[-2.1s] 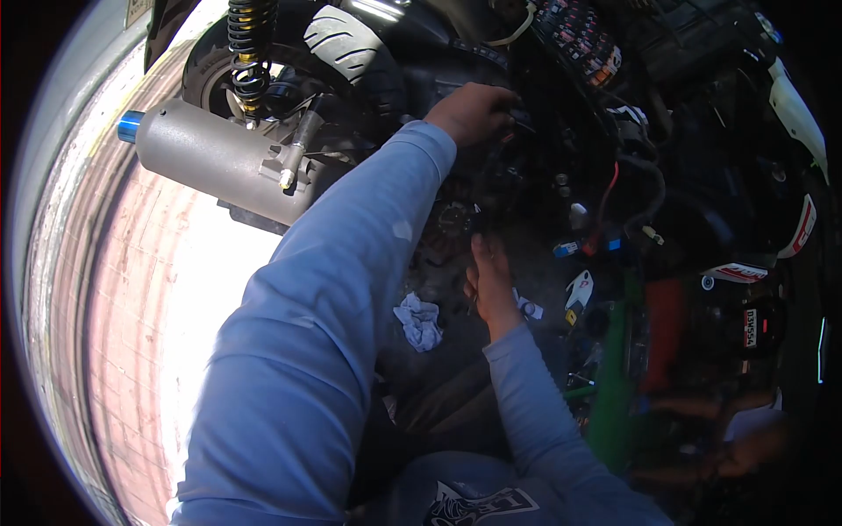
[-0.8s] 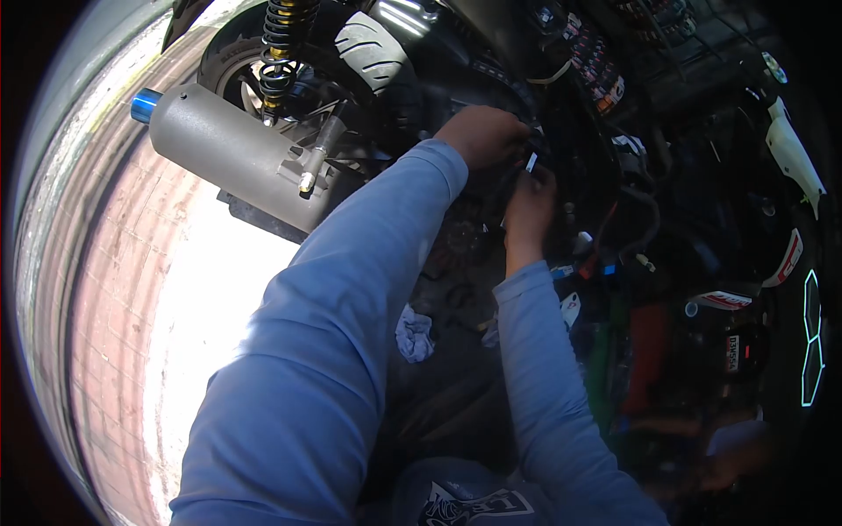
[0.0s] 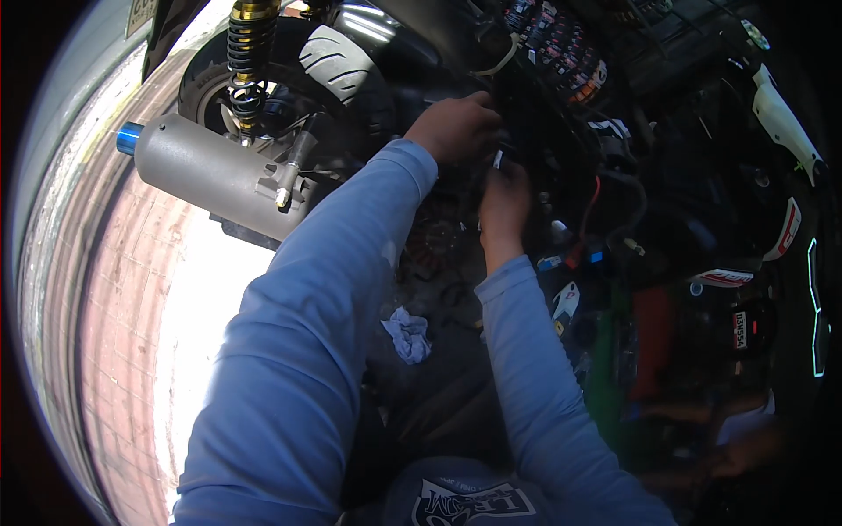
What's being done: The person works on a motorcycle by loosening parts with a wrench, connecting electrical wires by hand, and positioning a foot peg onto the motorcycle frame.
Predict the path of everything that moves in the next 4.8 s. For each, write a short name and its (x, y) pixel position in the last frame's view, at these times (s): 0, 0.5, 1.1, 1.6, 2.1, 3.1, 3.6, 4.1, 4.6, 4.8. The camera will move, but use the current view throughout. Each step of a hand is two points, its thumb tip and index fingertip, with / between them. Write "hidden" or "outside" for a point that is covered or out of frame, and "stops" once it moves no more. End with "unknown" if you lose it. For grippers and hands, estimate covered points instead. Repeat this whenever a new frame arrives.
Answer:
left hand: (490, 137)/(493, 130) (489, 129)/(494, 123) (490, 131)/(498, 121) (492, 122)/(496, 111) (490, 124)/(496, 112) (485, 127)/(486, 119) (481, 156)/(486, 151) (503, 139)/(513, 130) (503, 123)/(508, 114) (492, 124)/(497, 113)
right hand: (498, 174)/(492, 159) (493, 181)/(484, 168) (493, 173)/(491, 158) (498, 176)/(490, 163) (495, 170)/(486, 161) (504, 183)/(502, 173) (508, 181)/(502, 172) (503, 172)/(490, 169) stops

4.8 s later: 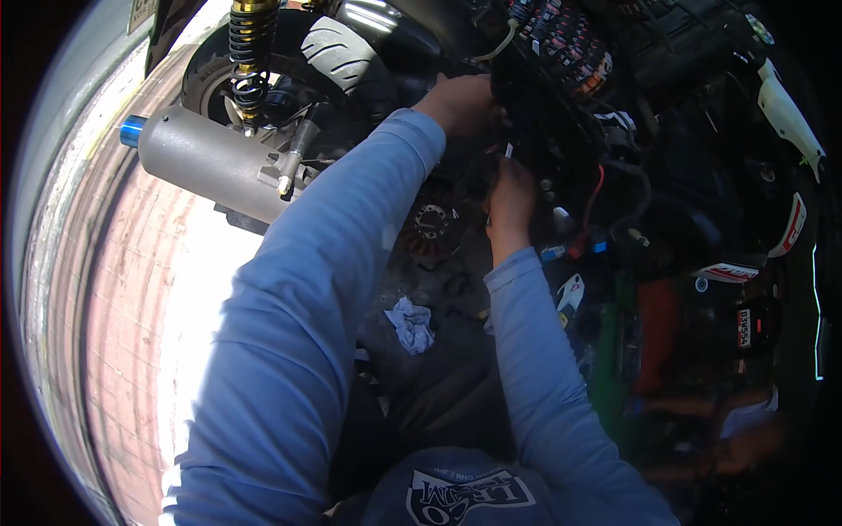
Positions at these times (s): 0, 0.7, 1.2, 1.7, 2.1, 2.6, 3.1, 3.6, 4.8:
small metal wrench: (500, 178) (501, 186) (494, 174) (493, 185) (493, 169) (490, 184) (497, 230) hidden hidden
left hand: (494, 112)/(500, 101) (499, 116)/(511, 103) (484, 121)/(494, 110) (492, 110)/(503, 96) (481, 118)/(489, 107) (465, 58)/(470, 51) (425, 104)/(430, 99) (435, 309)/(429, 306) (410, 319)/(407, 311)
right hand: (507, 163)/(490, 163) (507, 171)/(490, 177) (504, 159)/(487, 163) (500, 170)/(484, 175) (501, 161)/(486, 166) (494, 169)/(479, 176) (518, 202)/(503, 196) (595, 347)/(597, 332) (490, 378)/(494, 371)

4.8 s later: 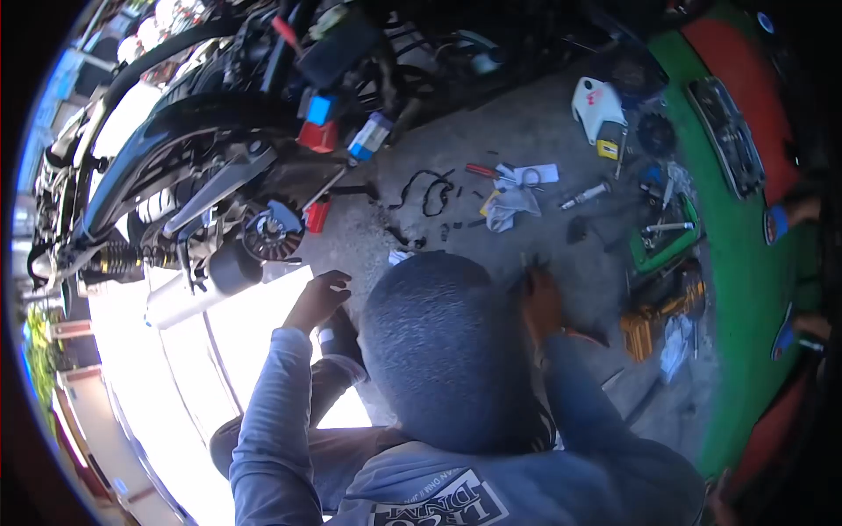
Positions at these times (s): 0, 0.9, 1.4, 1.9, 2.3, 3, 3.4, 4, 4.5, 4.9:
left hand: (346, 295)/(348, 286) (409, 265)/(404, 240) (397, 206)/(393, 191) (407, 248)/(405, 242) (382, 194)/(381, 182) (392, 211)/(394, 203) (381, 192)/(375, 177) (396, 277)/(394, 258) (368, 300)/(369, 277) (268, 306)/(275, 281)
right hand: (527, 287)/(531, 274) (448, 257)/(439, 239) (418, 175)/(410, 161) (427, 200)/(423, 180) (437, 131)/(420, 133) (455, 217)/(458, 210) (443, 234)/(446, 230) (412, 196)/(410, 180) (412, 191)/(417, 187) (421, 223)/(420, 211)

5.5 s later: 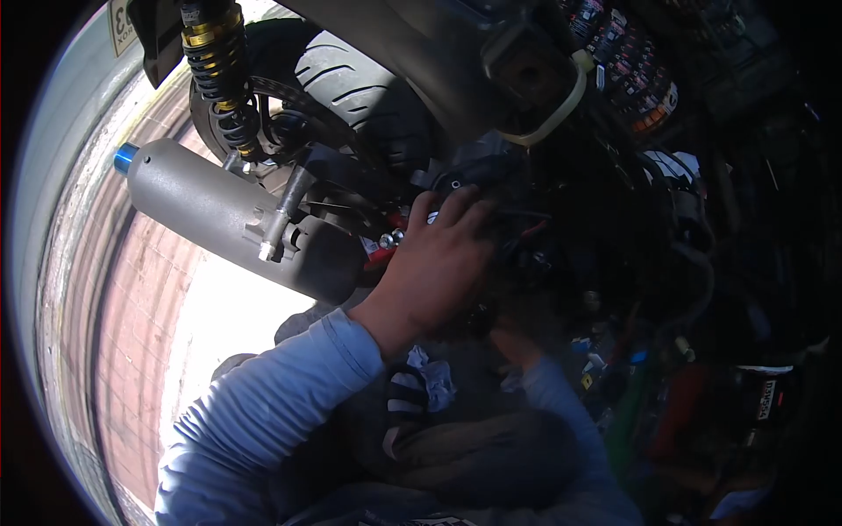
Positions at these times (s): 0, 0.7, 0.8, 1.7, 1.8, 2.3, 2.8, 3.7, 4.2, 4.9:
round stator with copper coils: (471, 316) (466, 338) (465, 341) (497, 373) (501, 373) (519, 383) (503, 366) (500, 360) (522, 376) (522, 376)
black wire harness with connector: (521, 237) (521, 237) (521, 237) (539, 264) (534, 271) (531, 287) (528, 287) (523, 290) stops
left hand: (481, 255)/(493, 230) (484, 257)/(481, 244) (485, 257)/(482, 245) (517, 282)/(520, 264) (514, 298)/(517, 279) (530, 311)/(530, 295) (519, 312)/(520, 293) (519, 314)/(526, 292) (519, 315)/(527, 291) (514, 320)/(529, 289)
right hand: (481, 323)/(483, 296) (490, 344)/(470, 322) (500, 346)/(475, 325) (540, 385)/(521, 345) (523, 388)/(516, 352) (521, 394)/(519, 361) (514, 385)/(512, 349) (507, 373)/(519, 329) (533, 323)/(549, 294) (533, 319)/(534, 303)

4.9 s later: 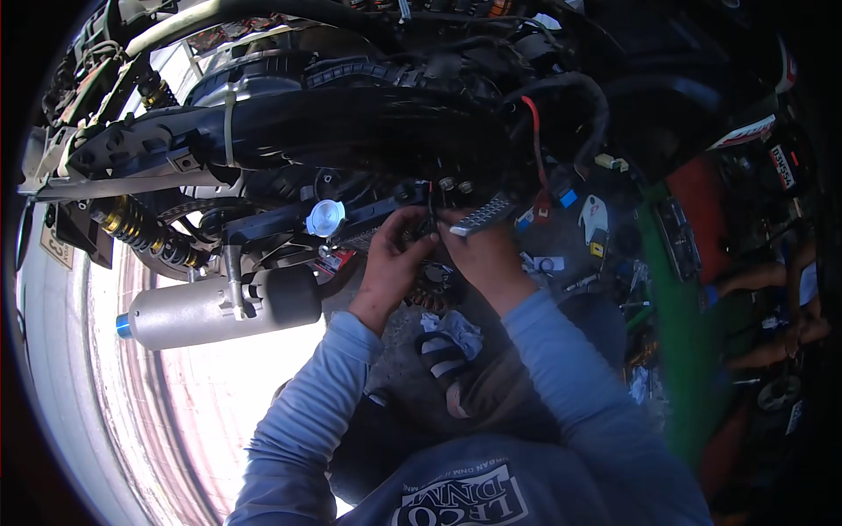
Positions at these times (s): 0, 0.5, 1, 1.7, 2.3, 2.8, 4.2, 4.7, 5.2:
left hand: (432, 243)/(428, 212) (437, 232)/(431, 216) (431, 226)/(427, 221) (429, 225)/(430, 219) (427, 229)/(425, 220) (428, 222)/(421, 219) (430, 228)/(426, 220) (421, 229)/(414, 219) (419, 234)/(410, 217)
right hand: (448, 232)/(442, 219) (448, 230)/(452, 214) (462, 229)/(463, 215) (471, 228)/(469, 217) (442, 255)/(445, 230) (461, 219)/(450, 212) (436, 218)/(428, 218) (441, 200)/(420, 210) (441, 222)/(438, 213)

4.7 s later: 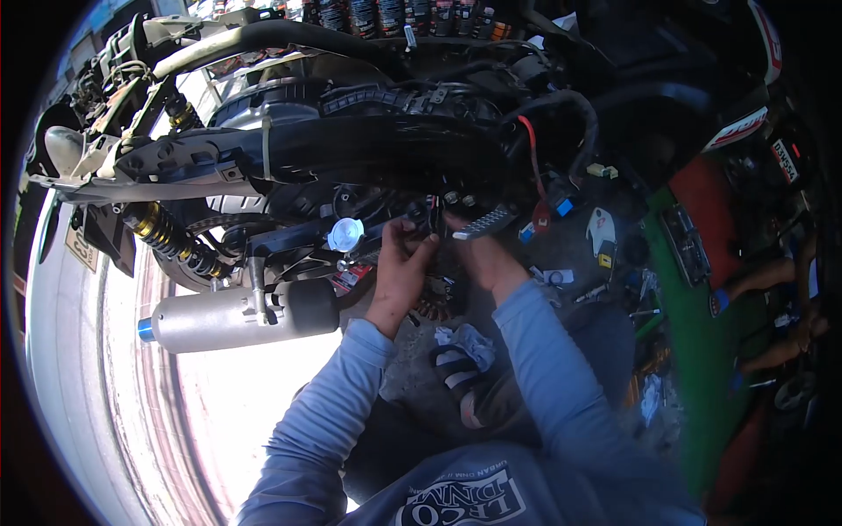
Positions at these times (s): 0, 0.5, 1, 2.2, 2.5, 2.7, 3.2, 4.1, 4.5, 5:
left hand: (430, 241)/(424, 233) (430, 246)/(421, 231) (431, 239)/(426, 224) (425, 239)/(418, 226) (426, 237)/(420, 225) (428, 238)/(424, 228) (426, 236)/(420, 223) (418, 229)/(426, 218) (417, 229)/(432, 219) (423, 234)/(435, 223)
right hand: (449, 214)/(430, 224) (449, 234)/(447, 227) (444, 236)/(437, 215) (448, 244)/(451, 223) (437, 255)/(440, 237) (446, 230)/(443, 226) (449, 221)/(440, 219) (447, 219)/(435, 215) (474, 226)/(459, 215) (449, 237)/(443, 223)

